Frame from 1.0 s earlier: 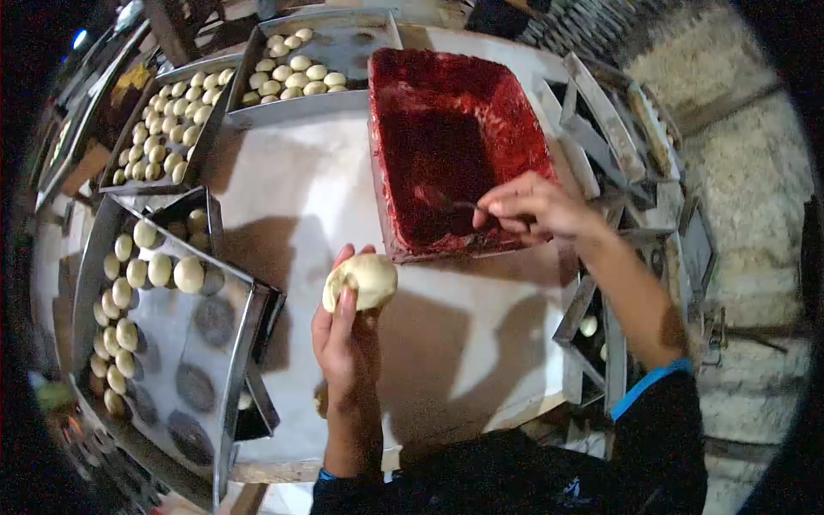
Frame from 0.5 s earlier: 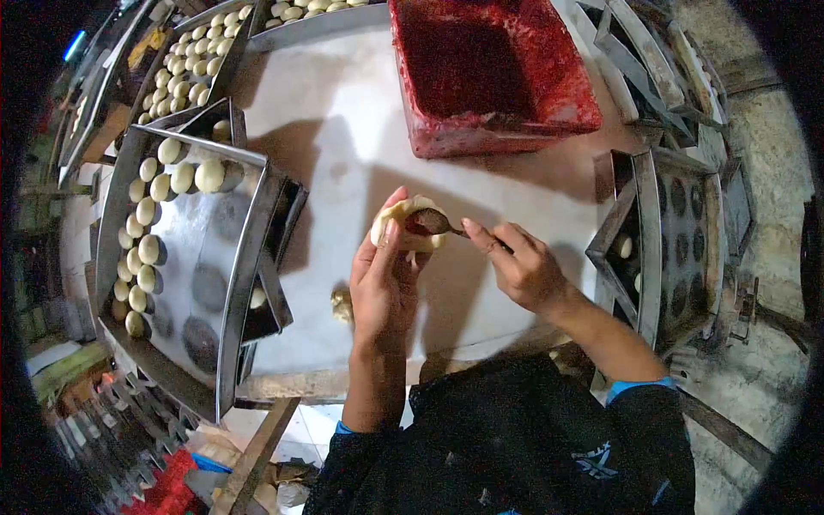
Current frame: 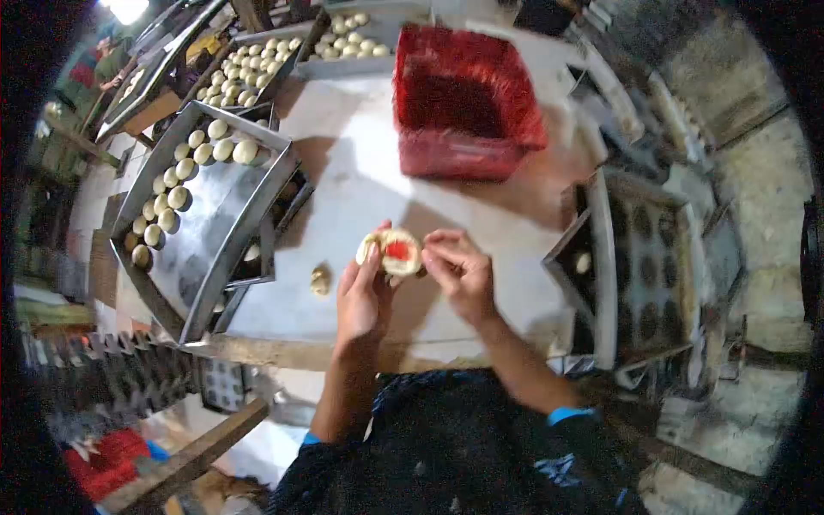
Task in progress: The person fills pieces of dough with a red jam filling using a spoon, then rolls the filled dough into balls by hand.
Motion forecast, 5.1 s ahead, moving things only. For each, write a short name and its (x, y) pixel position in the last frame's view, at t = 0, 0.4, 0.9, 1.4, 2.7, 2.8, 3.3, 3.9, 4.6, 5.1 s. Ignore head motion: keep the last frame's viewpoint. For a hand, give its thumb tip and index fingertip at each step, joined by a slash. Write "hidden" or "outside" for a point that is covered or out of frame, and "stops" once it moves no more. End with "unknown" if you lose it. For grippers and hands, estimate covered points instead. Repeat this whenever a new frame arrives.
metal spoon: (429, 238) (434, 247) (438, 257) stops
pale dough ball: (391, 252) (467, 304) (437, 457) (301, 479) (544, 353) (554, 340) (590, 306) (625, 267) stops
pale dough ball: (167, 220) (167, 220) (167, 220) (167, 220) (167, 220) (167, 220) (167, 220) (173, 223) (483, 375) (556, 392)
left hand: (370, 247)/(384, 229) (517, 383)/(486, 339) outside/(466, 513) outside/(266, 503) (632, 361)/(614, 353) (619, 354)/(606, 342) (597, 343)/(594, 305) (166, 216)/(159, 219) (483, 431)/(462, 370) (588, 432)/(585, 402)
right hand: (432, 255)/(428, 246) (525, 389)/(530, 380) outside/(493, 503) outside (651, 383)/(646, 363) (660, 378)/(661, 355) (626, 279)/(630, 256) (528, 304)/(535, 279) (492, 415)/(495, 380) (585, 409)/(580, 396)

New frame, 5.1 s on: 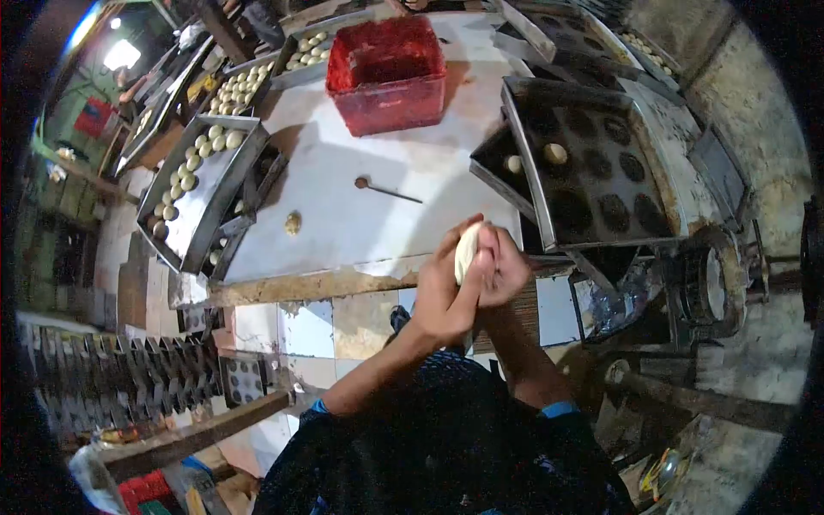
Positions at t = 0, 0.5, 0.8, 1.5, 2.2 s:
pale dough ball: (469, 252) (302, 259) (252, 250) (309, 220) (410, 236)
left hand: (476, 254)/(471, 227) (273, 252)/(290, 246) (227, 244)/(240, 232) (298, 218)/(309, 217) (403, 236)/(411, 227)
right hand: (476, 238)/(471, 229) (301, 214)/(293, 214) (316, 220)/(311, 220) (346, 244)/(343, 239) (425, 185)/(417, 175)

